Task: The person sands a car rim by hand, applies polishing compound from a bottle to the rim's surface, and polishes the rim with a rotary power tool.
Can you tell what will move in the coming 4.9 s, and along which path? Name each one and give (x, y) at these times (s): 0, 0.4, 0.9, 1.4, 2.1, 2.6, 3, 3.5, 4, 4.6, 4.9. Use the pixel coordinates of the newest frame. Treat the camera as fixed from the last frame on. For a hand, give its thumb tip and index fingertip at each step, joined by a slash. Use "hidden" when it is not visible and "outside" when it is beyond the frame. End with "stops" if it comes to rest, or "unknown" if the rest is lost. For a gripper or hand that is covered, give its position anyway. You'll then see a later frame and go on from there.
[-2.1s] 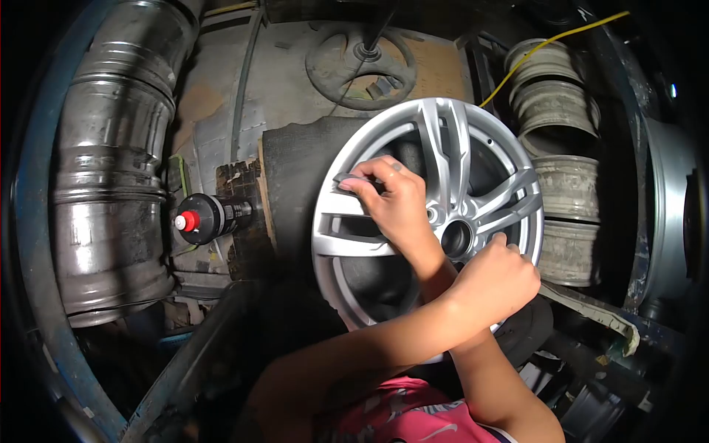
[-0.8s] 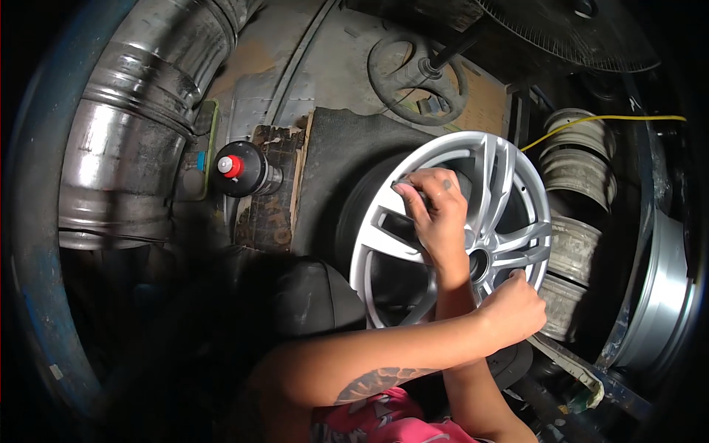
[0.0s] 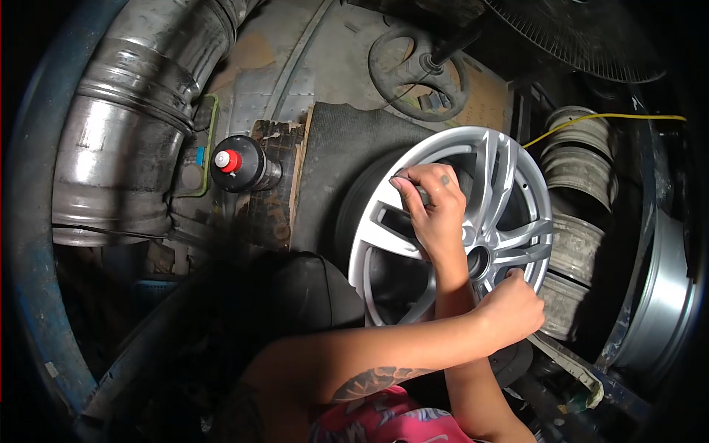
silver five-double-spoke car rim: (462, 244) (465, 245) (464, 243) (464, 244) (470, 245) (468, 244) (467, 245) (467, 247) (471, 275) (481, 273) (484, 274)
small gray sandpaper piece: (397, 179) (408, 175) (402, 180) (398, 180) (401, 179) (397, 176) (424, 174) (439, 177) (479, 254) (485, 301) (478, 301)
left hand: (516, 318)/(508, 317) (512, 320)/(506, 317) (516, 317)/(509, 316) (514, 317)/(508, 316) (511, 319)/(506, 314) (504, 322)/(500, 319) (501, 323)/(497, 321) (502, 331)/(497, 328) (494, 252)/(520, 207) (391, 247)/(397, 146) (421, 260)/(454, 172)
right hand: (396, 182)/(405, 176) (412, 177)/(421, 170) (405, 185)/(410, 179) (399, 185)/(408, 180) (402, 185)/(409, 179) (397, 183)/(405, 178) (398, 177)/(425, 166) (403, 177)/(425, 173) (469, 257)/(467, 244) (484, 304)/(486, 289) (476, 304)/(479, 290)

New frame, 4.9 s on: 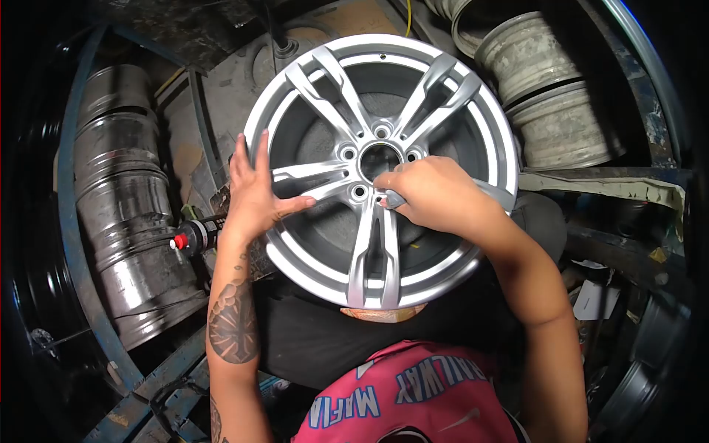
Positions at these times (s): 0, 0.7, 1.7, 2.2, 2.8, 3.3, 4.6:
small gray sandpaper piece: (394, 198) (394, 180) (404, 181) (397, 184) (393, 171) (398, 169) (404, 164)
left hand: (312, 205)/(265, 132) (318, 175)/(299, 148) (385, 255)/(367, 200) (387, 298)/(359, 242) (358, 310)/(336, 260) (328, 279)/(297, 249) (309, 280)/(279, 241)
right hand: (392, 202)/(385, 187) (392, 192)/(394, 171) (401, 189)/(405, 173) (395, 195)/(398, 176) (396, 184)/(398, 168) (402, 182)/(399, 162) (406, 177)/(403, 155)

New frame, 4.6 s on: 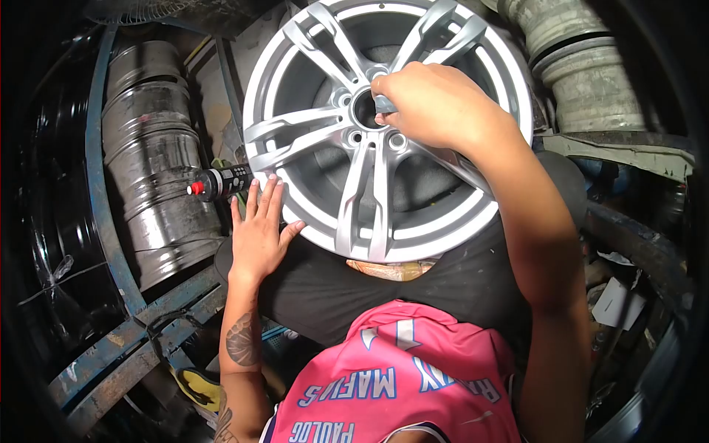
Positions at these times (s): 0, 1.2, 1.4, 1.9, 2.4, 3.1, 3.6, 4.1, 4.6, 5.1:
silver five-double-spoke car rim: (379, 120) (378, 119) (376, 120) (376, 118) (379, 120) (379, 118) (374, 116) (375, 114) (370, 111) (357, 107)
small gray sandpaper piece: (384, 104) (384, 117) (382, 131) (379, 128) (378, 125) (378, 122) (379, 121) (430, 72) (423, 55) (416, 40)
left hand: (301, 224)/(276, 184) (308, 245)/(284, 200) (320, 256)/(293, 212) (285, 245)/(277, 200) (359, 276)/(332, 235) (365, 186)/(356, 151) (370, 174)/(353, 148) (356, 227)/(335, 199) (304, 113)/(296, 113) (316, 138)/(301, 141)
right hand: (385, 117)/(386, 96) (385, 132)/(391, 114) (380, 144)/(385, 125) (380, 142)/(385, 123) unknown

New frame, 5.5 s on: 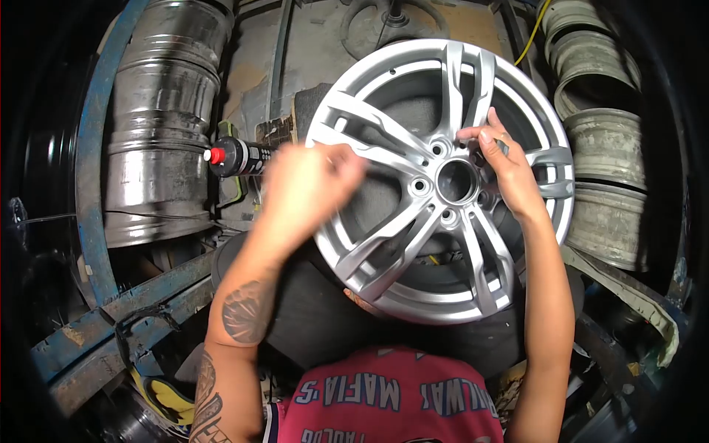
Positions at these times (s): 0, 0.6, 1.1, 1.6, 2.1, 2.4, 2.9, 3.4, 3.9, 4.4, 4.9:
small gray sandpaper piece: (498, 148) hidden hidden (459, 184) (451, 188) (454, 188) (465, 181) (441, 170) (386, 203) (351, 202) (325, 199)
left hand: (361, 164)/(346, 164) (329, 167)/(323, 161) (325, 204)/(300, 177) (323, 189)/(301, 177) (325, 188)/(304, 176) (323, 196)/(303, 176) (321, 192)/(298, 182) (320, 191)/(301, 173) (320, 197)/(299, 150) (320, 163)/(315, 150) (314, 156)/(304, 150)
right hand: (479, 134)/(462, 137) (461, 154)/(465, 147) (468, 174)/(468, 165) (459, 189)/(461, 180) (455, 196)/(457, 185) (467, 194)/(459, 186) (457, 203)/(461, 157) (425, 191)/(436, 159) (383, 215)/(393, 216) (344, 217)/(354, 209) (328, 212)/(327, 200)

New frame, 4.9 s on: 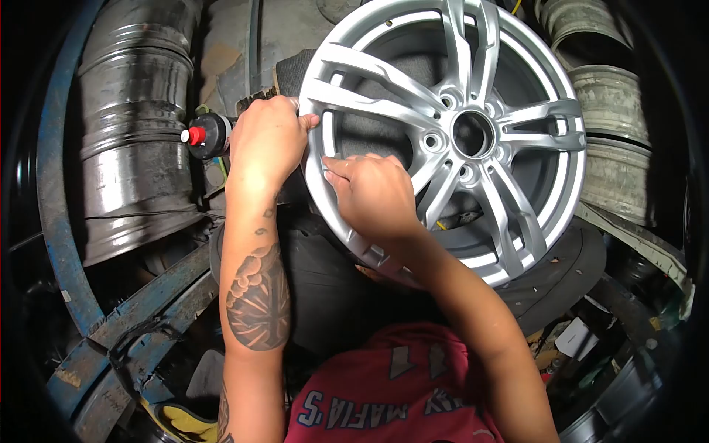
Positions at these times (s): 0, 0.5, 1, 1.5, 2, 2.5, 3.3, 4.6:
small gray sandpaper piece: (328, 164) (328, 158) (327, 156) (327, 159) (330, 162) (329, 163) (334, 167) (362, 144)
left hand: (309, 117)/(296, 112) (311, 117)/(295, 117) (312, 116)/(296, 117) (312, 117)/(294, 116) (312, 116)/(294, 110) (311, 118)/(294, 116) (310, 117)/(292, 114) (326, 177)/(286, 102)
right hand: (333, 179)/(329, 166) (339, 176)/(330, 162) (344, 179)/(328, 163) (342, 181)/(328, 166) (345, 182)/(329, 170) (338, 187)/(322, 168) (348, 187)/(332, 171) (357, 147)/(353, 137)

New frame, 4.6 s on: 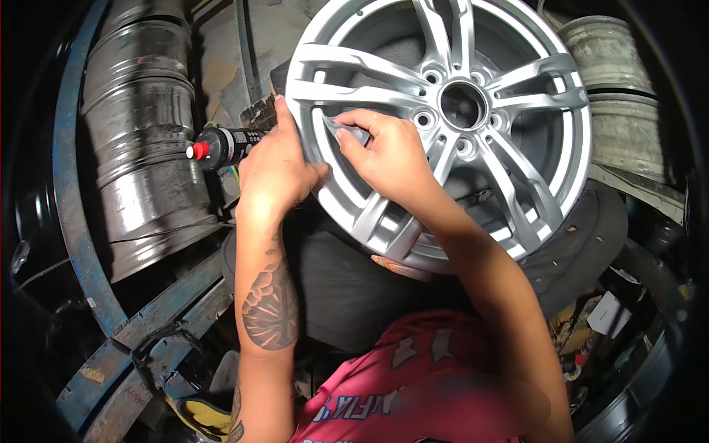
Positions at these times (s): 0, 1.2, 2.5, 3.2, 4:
silver five-double-spoke car rim: (450, 117) (448, 114) (458, 111) (480, 104) (473, 111)
small gray sandpaper piece: (348, 132) (337, 153) (522, 58) (546, 32) hidden
left hand: (322, 170)/(273, 106) (281, 105)/(283, 90) (321, 160)/(279, 88) (304, 128)/(309, 70) (401, 129)/(410, 91)
right hand: (342, 136)/(338, 128) (341, 167)/(328, 148) (523, 71)/(513, 55) (549, 41)/(543, 28) (518, 89)/(515, 83)

